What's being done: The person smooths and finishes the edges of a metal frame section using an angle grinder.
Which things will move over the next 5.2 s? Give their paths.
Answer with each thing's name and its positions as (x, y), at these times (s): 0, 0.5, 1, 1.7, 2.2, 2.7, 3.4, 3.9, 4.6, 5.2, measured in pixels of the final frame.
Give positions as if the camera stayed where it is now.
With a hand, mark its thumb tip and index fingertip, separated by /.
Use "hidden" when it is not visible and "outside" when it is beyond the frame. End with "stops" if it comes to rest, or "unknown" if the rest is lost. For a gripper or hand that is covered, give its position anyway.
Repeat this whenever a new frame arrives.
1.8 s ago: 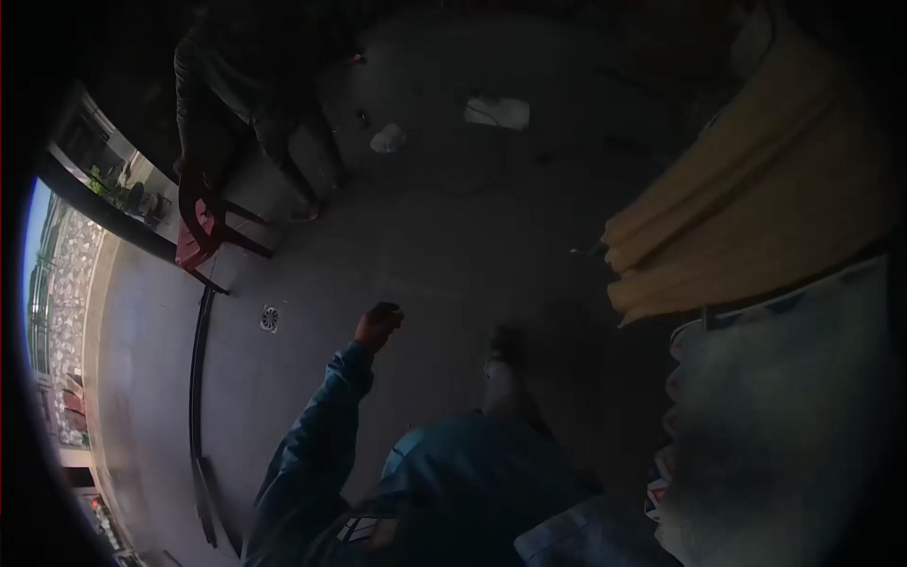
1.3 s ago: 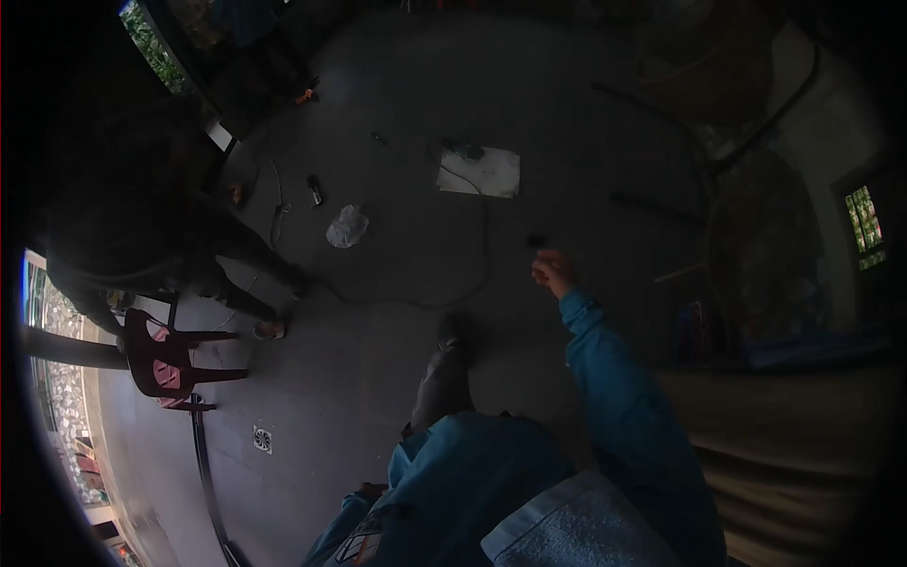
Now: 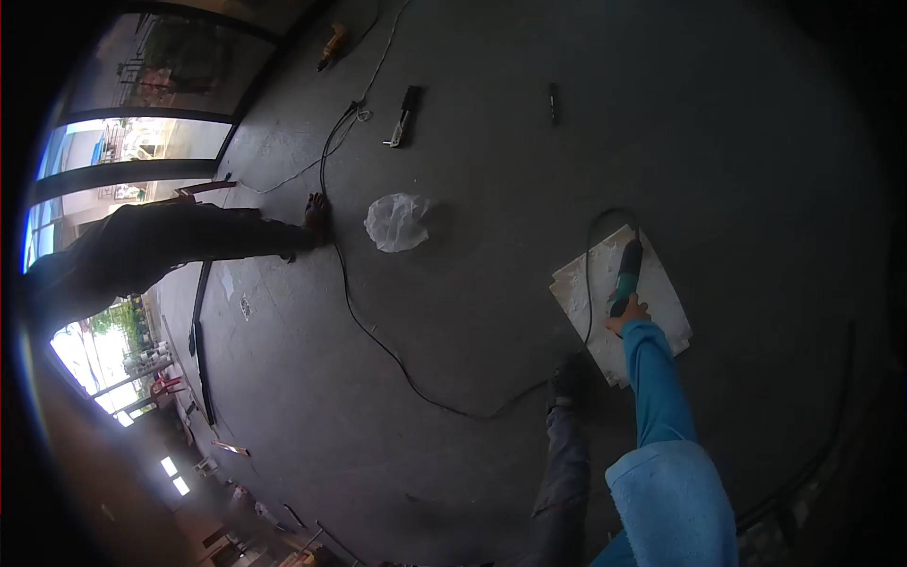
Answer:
green and black corded angle grinder: (626, 279) (450, 495) (270, 559) outside (194, 554) (188, 539) (182, 486) (168, 455) (155, 418) (162, 380)
left hand: (399, 561)/(404, 561) (394, 563)/(364, 526) outside/(231, 564) outside (194, 562)/(195, 563) (186, 539)/(187, 540) (173, 489)/(170, 481) (164, 461)/(164, 455) (149, 420)/(151, 415) (162, 385)/(167, 386)
right hand: (603, 330)/(633, 299) (401, 543)/(418, 516) (217, 538)/(227, 513) (202, 501)/(204, 493) (197, 474)/(199, 470) (185, 460)/(187, 458) (170, 477)/(170, 477) (174, 431)/(174, 429) (150, 416)/(151, 415) (190, 343)/(192, 344)

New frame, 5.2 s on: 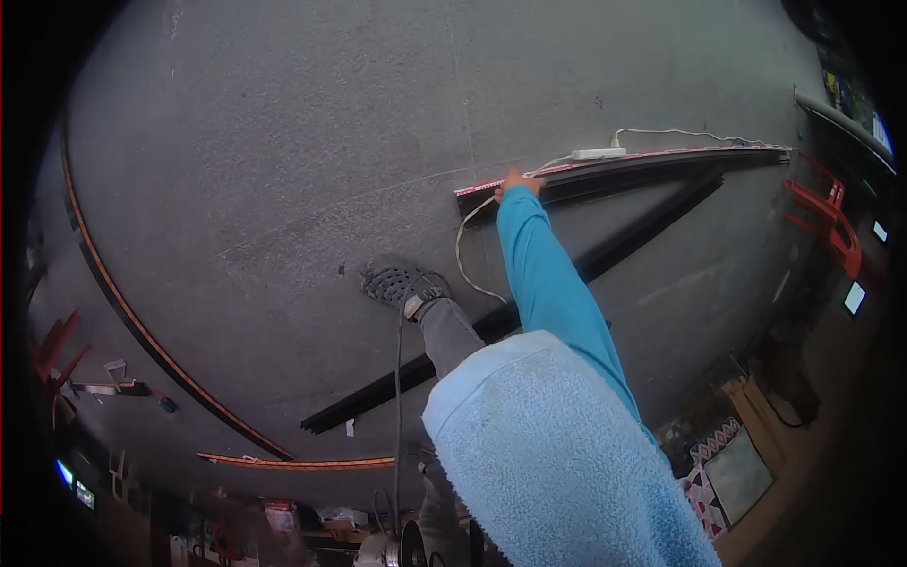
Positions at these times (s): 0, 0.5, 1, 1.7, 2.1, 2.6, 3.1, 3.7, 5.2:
green and black corded angle grinder: (390, 550) (360, 535) (355, 523) outside hidden hidden hidden hidden hidden
white power strip with cord: (598, 153) (599, 152) (598, 154) (389, 162) (525, 413) (418, 465) (388, 452) (402, 424) (394, 317)
left hand: outside/(398, 525) (359, 545)/(371, 499) (346, 534)/(360, 493) outside unknown
right hand: (510, 174)/(527, 184) (517, 167)/(530, 164) (525, 177)/(550, 175) (420, 455)/(389, 451) (393, 523)/(379, 515) (301, 538)/(297, 524) (239, 558)/(239, 546) (267, 553)/(254, 540) (278, 436)/(300, 424)

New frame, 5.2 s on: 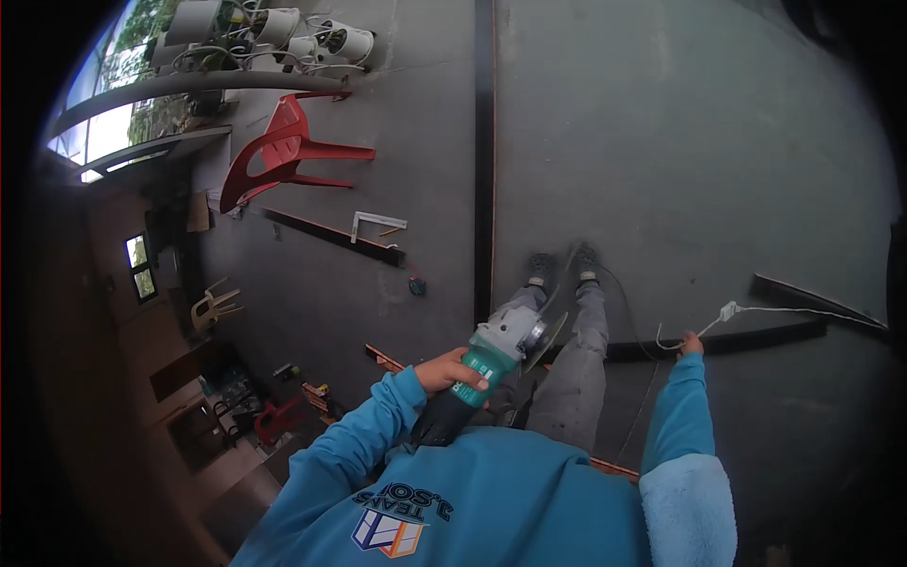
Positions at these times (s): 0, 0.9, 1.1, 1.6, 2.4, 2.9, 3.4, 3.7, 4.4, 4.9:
green and black corded angle grinder: (479, 371) (513, 358) (419, 324) (308, 237) (634, 237) (670, 215) (605, 240) (594, 250) (589, 238) (590, 238)
white power strip with cord: (728, 312) (718, 275) (718, 275) (718, 275) (718, 275) (718, 275) (718, 275) (721, 278) (715, 290) (711, 290)
left hand: (484, 386)/(499, 369) (498, 378)/(530, 349) (392, 343)/(437, 304) (298, 252)/(324, 222) (635, 249)/(640, 234) (670, 218)/(678, 205) (601, 242)/(613, 238) (590, 252)/(602, 242) (587, 240)/(596, 234) (588, 240)/(596, 237)
right hand: (686, 329)/(684, 334) (605, 258)/(588, 248) (678, 305)/(676, 299) (711, 441)/(711, 437) (681, 236)/(685, 228) (706, 217)/(707, 213) (725, 263)/(723, 262) (718, 265)/(714, 285) (713, 286)/(714, 296) (704, 293)/(713, 301)

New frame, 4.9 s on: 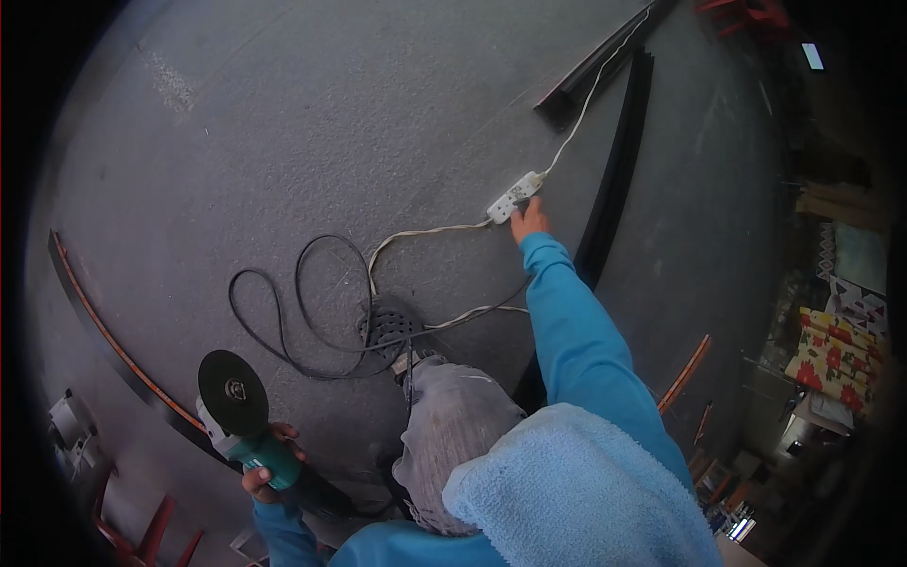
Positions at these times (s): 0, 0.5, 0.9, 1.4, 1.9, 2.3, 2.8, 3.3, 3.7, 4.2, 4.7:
green and black corded angle grinder: (266, 455) (266, 462) (260, 467) (177, 429) (128, 522) hidden hidden (107, 480) (101, 410) (100, 428) hidden
black mitred metal frame section with orange tape: outside outside outside outside outside outside outside outside outside outside (220, 549)
left hand: (262, 471)/(276, 430) (265, 480)/(273, 440) (263, 480)/(263, 440) (247, 488)/(187, 454) outside/(197, 520) outside outside (286, 538)/(290, 547) (286, 542)/(301, 552) outside (214, 506)/(217, 497)
right hand: (512, 213)/(533, 203) (503, 218)/(519, 219) (493, 212)/(507, 205) (172, 438)/(186, 410) unknown

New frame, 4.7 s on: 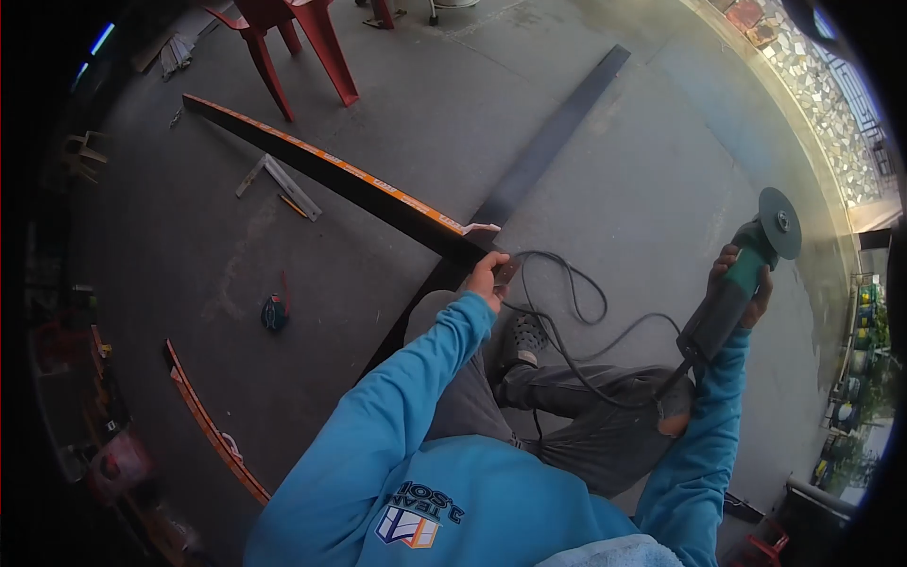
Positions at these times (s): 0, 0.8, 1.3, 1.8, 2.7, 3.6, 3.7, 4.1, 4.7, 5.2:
green and black corded angle grinder: (743, 276) (726, 504) (691, 432) (742, 404) (717, 260) (755, 285) (749, 294) (700, 345) (689, 366) (690, 361)
black mitred metal frame section with orange tape: (340, 177) (454, 245) (456, 245) (456, 245) (464, 252) (508, 240) (494, 255) (508, 286) (529, 290) (531, 284)
left hand: (498, 256)/(496, 259) (612, 334)/(606, 335) (665, 453)/(661, 436) (719, 450)/(721, 434) (594, 292)/(582, 271) (600, 273)/(591, 275) (572, 295)/(579, 292) (569, 346)/(568, 339) (571, 356)/(564, 337) (570, 359)/(560, 333)
right hand: (767, 269)/(740, 244) (728, 501)/(747, 494) (698, 427)/(707, 414) (766, 402)/(747, 389) (736, 244)/(712, 245) (759, 283)/(745, 264) (752, 300)/(738, 275) (704, 358)/(679, 322) (695, 380)/(662, 352) (698, 374)/(665, 348)

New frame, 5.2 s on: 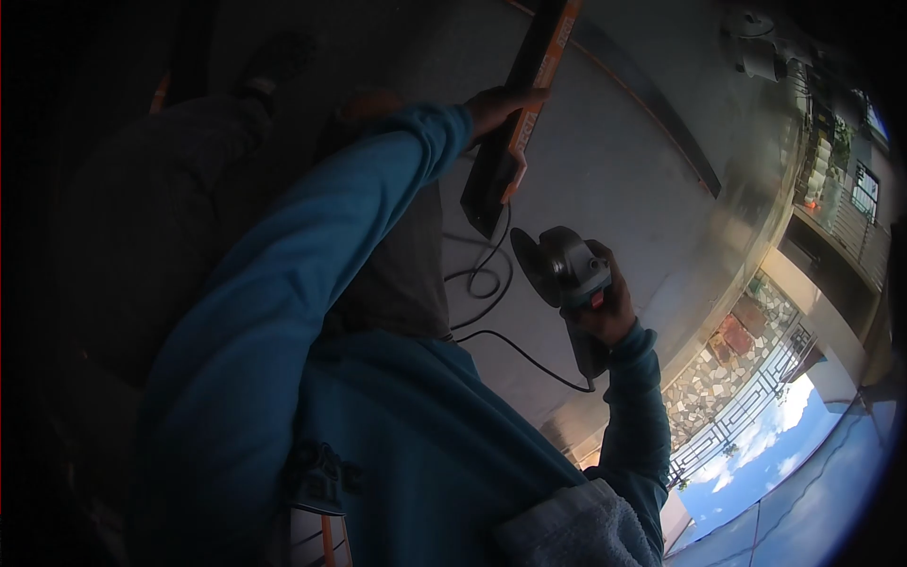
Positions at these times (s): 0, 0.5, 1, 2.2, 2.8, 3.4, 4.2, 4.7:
black mitred metal frame section with orange tape: (524, 92) (527, 98) (534, 102) (545, 93) (550, 87) stops

